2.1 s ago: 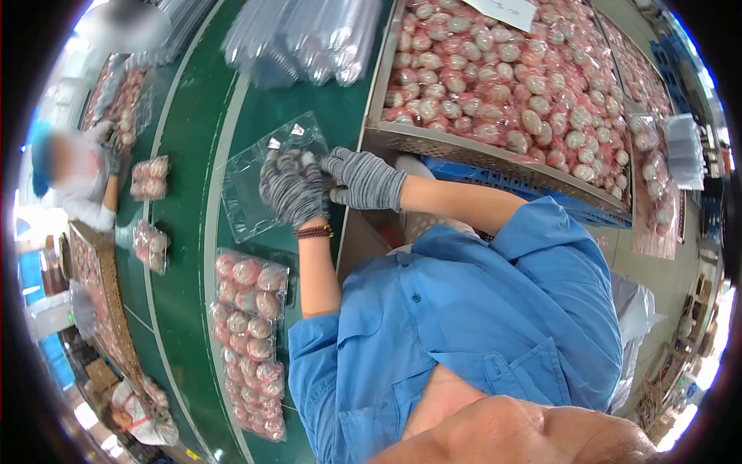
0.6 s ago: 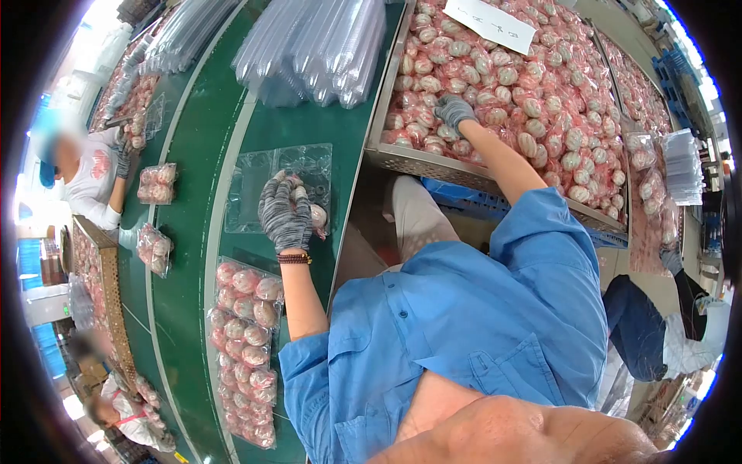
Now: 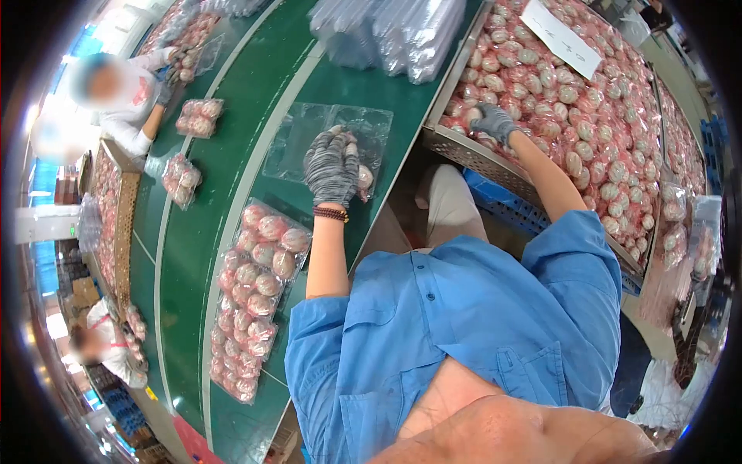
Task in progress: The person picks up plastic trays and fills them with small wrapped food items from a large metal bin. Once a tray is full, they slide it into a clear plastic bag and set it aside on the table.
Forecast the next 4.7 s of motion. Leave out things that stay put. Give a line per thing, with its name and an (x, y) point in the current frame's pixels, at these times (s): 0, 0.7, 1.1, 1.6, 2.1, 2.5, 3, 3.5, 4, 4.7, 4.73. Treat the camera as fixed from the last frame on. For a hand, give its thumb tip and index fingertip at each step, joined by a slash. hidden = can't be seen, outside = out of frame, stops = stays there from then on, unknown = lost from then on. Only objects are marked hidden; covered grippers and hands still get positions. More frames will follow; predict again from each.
clear plastic clamshell tray: (329, 146) (301, 166) (313, 153) (308, 162) (284, 175) (323, 142) (325, 151) (323, 153) (312, 153) stops
egg in red-printed wrapper: (473, 116) hidden hidden hidden hidden (358, 154) stops
egg in red-printed wrapper: hidden hidden hidden hidden hidden hidden (531, 105) (507, 106) (358, 121) (348, 108) (345, 98)
left hand: (352, 146)/(349, 139) (350, 159)/(342, 151) (363, 150)/(356, 144) (356, 154)/(347, 148) (327, 158)/(315, 155) (360, 143)/(332, 125) (358, 155)/(334, 140) (357, 157)/(335, 141) (357, 156)/(329, 129) (359, 156)/(318, 131) (359, 156)/(316, 129)
right hand: (473, 120)/(477, 107) (373, 136)/(350, 120) (374, 125)/(357, 120) (372, 180)/(353, 142) (354, 184)/(343, 149) (530, 97)/(533, 85) (527, 105)/(539, 98) (529, 97)/(508, 91) (354, 114)/(355, 101) (349, 118)/(340, 97) (346, 109)/(340, 90)

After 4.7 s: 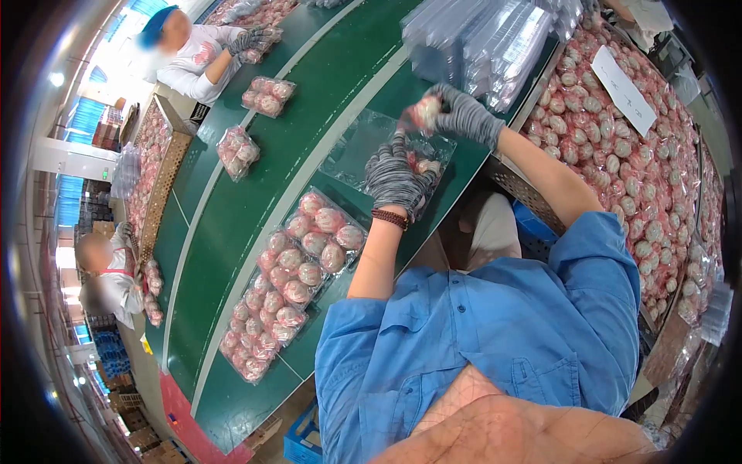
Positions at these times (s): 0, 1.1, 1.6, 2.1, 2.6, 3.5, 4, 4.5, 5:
clear plastic clamshell tray: (388, 158) (403, 160) (404, 166) (411, 156) (411, 161) (389, 160) stops
egg in red-printed wrapper: (425, 111) hidden hidden (401, 132) stops
egg in red-printed wrapper: hidden hidden hidden hidden (632, 190) (450, 136) (430, 144) (433, 144) (424, 142)
left hand: (433, 171)/(396, 135) (434, 171)/(401, 124) (423, 167)/(399, 130) (433, 163)/(424, 123) (435, 164)/(422, 124) (434, 165)/(410, 120) (430, 164)/(416, 120) (433, 163)/(422, 132) (436, 161)/(421, 128)
right hand: (428, 123)/(424, 103) (409, 139)/(405, 132) (396, 135)/(395, 127) (605, 203)/(603, 189) (640, 194)/(635, 181) (461, 140)/(449, 122) (437, 149)/(434, 135) (444, 150)/(438, 126) (449, 144)/(451, 139)

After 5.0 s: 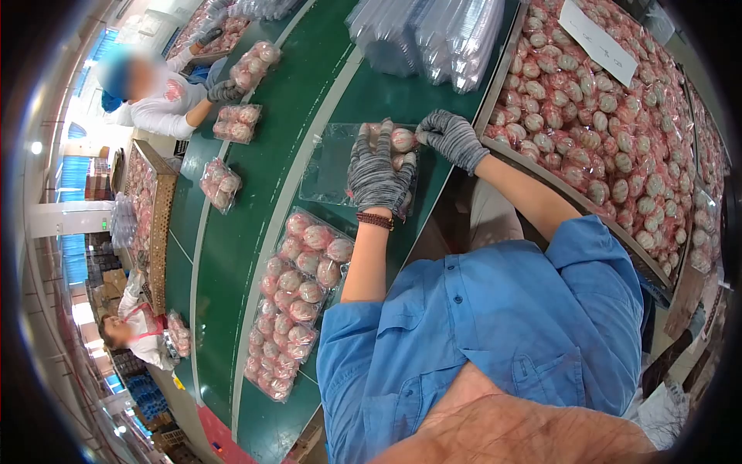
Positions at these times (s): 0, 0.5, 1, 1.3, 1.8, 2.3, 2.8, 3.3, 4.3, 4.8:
clear plastic clamshell tray: (359, 166) (357, 166) (353, 168) (351, 170) (342, 174) (348, 172) (368, 164) (388, 163) (383, 164) (407, 176)
left hand: (409, 159)/(387, 128) (402, 155)/(381, 127) (399, 149)/(381, 127) (398, 149)/(380, 129) (385, 146)/(374, 131) (372, 139)/(360, 118) (307, 134)/(323, 145) (398, 159)/(388, 129) (399, 158)/(391, 129) (413, 188)/(408, 143)
right hand: (421, 138)/(422, 132) (415, 143)/(410, 125) (384, 116)/(374, 112) (386, 135)/(376, 111) (397, 204)/(388, 126) (391, 200)/(392, 126) (392, 201)/(394, 128) (395, 196)/(404, 137) (402, 172)/(409, 158) (436, 190)/(433, 180)

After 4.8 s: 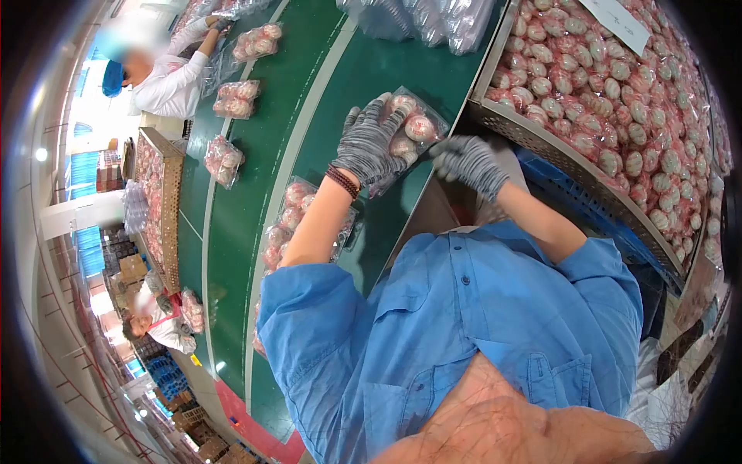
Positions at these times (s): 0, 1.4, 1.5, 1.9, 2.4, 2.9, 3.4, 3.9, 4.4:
clear plastic clamshell tray: (400, 139) (373, 138) (315, 193) (242, 370) (269, 372) stops
clear plastic clamshell tray: hidden hidden hidden hidden hidden hidden hidden (405, 16) (387, 73)
left hand: (407, 152)/(400, 105) (356, 181)/(357, 178) (316, 231)/(316, 224) (250, 376)/(249, 369) (258, 368)/(250, 368) (206, 282)/(191, 273) (427, 42)/(421, 1) (431, 37)/(427, 1) (392, 113)/(391, 104)
right hand: (433, 154)/(431, 144) (439, 81)/(426, 85) (440, 80)/(427, 86) (439, 87)/(423, 90) (427, 97)/(421, 88) (450, 22)/outside (458, 36)/outside (477, 33)/(446, 1) (468, 21)/outside

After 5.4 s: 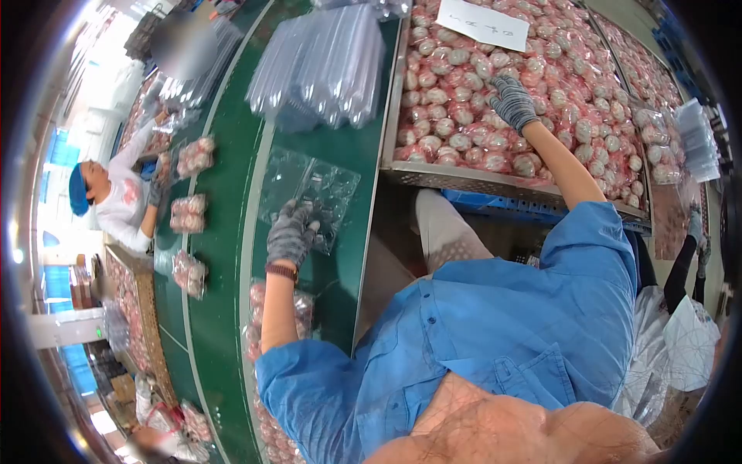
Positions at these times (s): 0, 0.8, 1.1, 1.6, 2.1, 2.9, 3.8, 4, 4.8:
clear plastic clamshell tray: (307, 200) (307, 205) (307, 205) (307, 205) (307, 205) (306, 199) (301, 207) (294, 212) (299, 204)
egg in red-printed wrapper: hidden (461, 56) (453, 113) (343, 207) (333, 209) (292, 236) (297, 237) (296, 237) hidden
left hand: (311, 228)/(307, 206) (343, 229)/(333, 205) (389, 204)/(370, 174) (356, 221)/(357, 205) (331, 237)/(325, 229) (312, 249)/(282, 242) (311, 246)/(277, 243) (309, 246)/(280, 244) (292, 216)/(290, 207)
right hand: (492, 97)/(491, 79) (455, 56)/(459, 50) (466, 100)/(449, 96) (400, 191)/(371, 162) (343, 222)/(326, 207) (294, 235)/(281, 229) (302, 242)/(290, 244) (301, 239)/(280, 237) (449, 148)/(455, 135)

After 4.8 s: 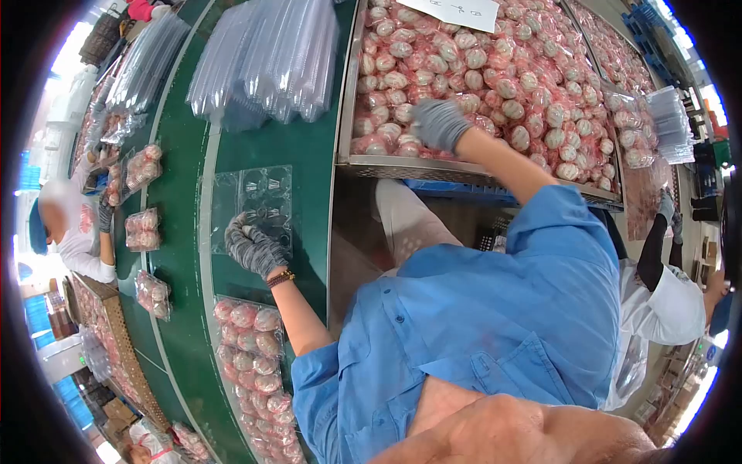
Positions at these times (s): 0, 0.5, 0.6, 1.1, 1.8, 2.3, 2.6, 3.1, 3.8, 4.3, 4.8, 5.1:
egg in red-printed wrapper: hidden hidden (452, 104) (429, 88) (261, 180) (237, 216) (244, 219) (228, 200) (253, 221) (260, 207) (257, 211) (255, 213)
egg in red-printed wrapper: hidden hidden hidden hidden hidden hidden hidden hidden hidden hidden (427, 101) (412, 88)
left hand: (246, 227)/(243, 217) (255, 233)/(257, 225) (255, 232)/(257, 224) (256, 233)/(258, 224) (253, 233)/(252, 222) (250, 223)/(240, 209) (259, 221)/(243, 210) (251, 234)/(241, 225) (256, 222)/(248, 224) (261, 208)/(246, 197) (256, 207)/(246, 197) (248, 211)/(247, 199)
right hand: (412, 138)/(418, 123) (455, 121)/(457, 111) (460, 117)/(459, 106) (472, 66)/(455, 69) (278, 181)/(266, 167) (244, 216)/(225, 194) (250, 224)/(234, 213) (224, 202)/(227, 199) (264, 216)/(248, 210) (285, 193)/(272, 178) (445, 118)/(430, 107) (415, 90)/(405, 87)

